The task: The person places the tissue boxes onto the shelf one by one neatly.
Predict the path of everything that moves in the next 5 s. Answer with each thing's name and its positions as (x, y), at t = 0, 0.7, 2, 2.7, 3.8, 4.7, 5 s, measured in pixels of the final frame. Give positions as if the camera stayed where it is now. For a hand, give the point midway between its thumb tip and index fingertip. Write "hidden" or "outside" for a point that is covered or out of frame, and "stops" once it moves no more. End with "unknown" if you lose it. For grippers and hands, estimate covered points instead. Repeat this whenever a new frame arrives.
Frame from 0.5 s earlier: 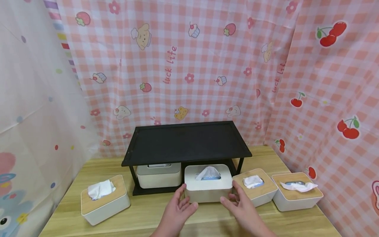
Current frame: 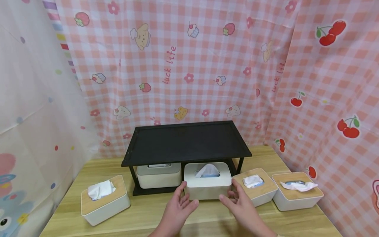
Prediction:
white tissue box with white lid: (208, 180) (208, 177) (207, 174) (207, 173) stops
left hand: (191, 186) (191, 182) (196, 181) (196, 179) (197, 176) stops
right hand: (224, 183) (222, 179) (219, 178) (219, 176) (218, 173) stops

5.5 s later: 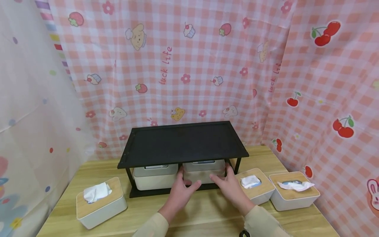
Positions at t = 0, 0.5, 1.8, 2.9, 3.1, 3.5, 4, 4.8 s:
left hand: (190, 170) (190, 170) (187, 179) (166, 195) (165, 197) (162, 197) (155, 198) (151, 199)
right hand: (217, 165) (217, 160) (218, 170) (210, 180) (209, 180) (211, 180) (211, 179) (208, 179)

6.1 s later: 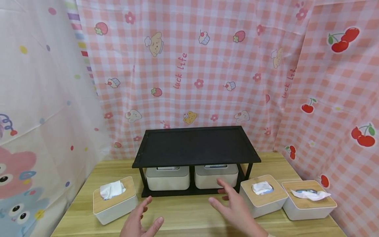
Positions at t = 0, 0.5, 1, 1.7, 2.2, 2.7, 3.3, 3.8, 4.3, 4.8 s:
left hand: (159, 201) (158, 202) (156, 204) (150, 206) (143, 208) (129, 211) (109, 216) (96, 218) (88, 219) (90, 215)
right hand: (211, 185) (209, 185) (207, 185) (202, 187) (196, 188) (187, 188) (177, 188) (168, 189) (160, 191) (152, 192)

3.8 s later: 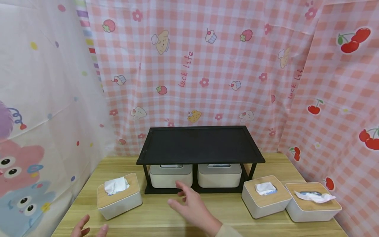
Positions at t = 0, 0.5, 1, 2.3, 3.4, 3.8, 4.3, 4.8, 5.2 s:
left hand: (100, 213) (93, 214) (94, 210) (100, 200) (106, 199) (107, 199) (107, 198) (110, 198) (109, 202)
right hand: (172, 187) (164, 189) (156, 190) (145, 189) (141, 193) (140, 194) (138, 191) (139, 190) (143, 193)

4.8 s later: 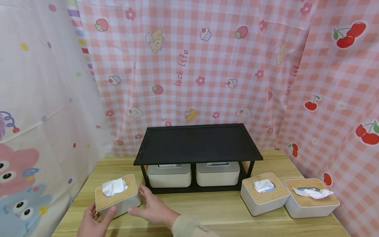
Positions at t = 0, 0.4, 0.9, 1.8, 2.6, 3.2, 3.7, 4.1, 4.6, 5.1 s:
white tissue box with wooden lid: (118, 197) (119, 201) (130, 209) (165, 208) (182, 210) stops
left hand: (108, 199) (107, 204) (113, 209) (150, 208) (168, 209) stops
right hand: (137, 191) (141, 194) (153, 205) (188, 207) (204, 207) (200, 207) stops

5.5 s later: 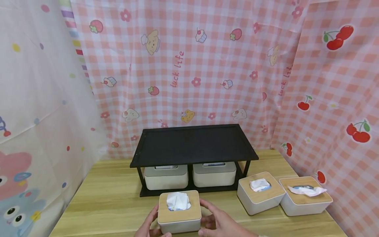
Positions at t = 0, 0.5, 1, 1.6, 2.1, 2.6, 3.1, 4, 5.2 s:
white tissue box with wooden lid: (179, 211) (179, 211) (179, 210) (179, 210) (179, 209) (179, 208) (179, 207) (180, 201) (178, 188)
left hand: (164, 211) (164, 212) (164, 212) (164, 211) (163, 211) (164, 210) (164, 209) (162, 204) (162, 190)
right hand: (197, 208) (197, 209) (197, 208) (197, 207) (197, 207) (198, 206) (197, 206) (200, 199) (199, 189)

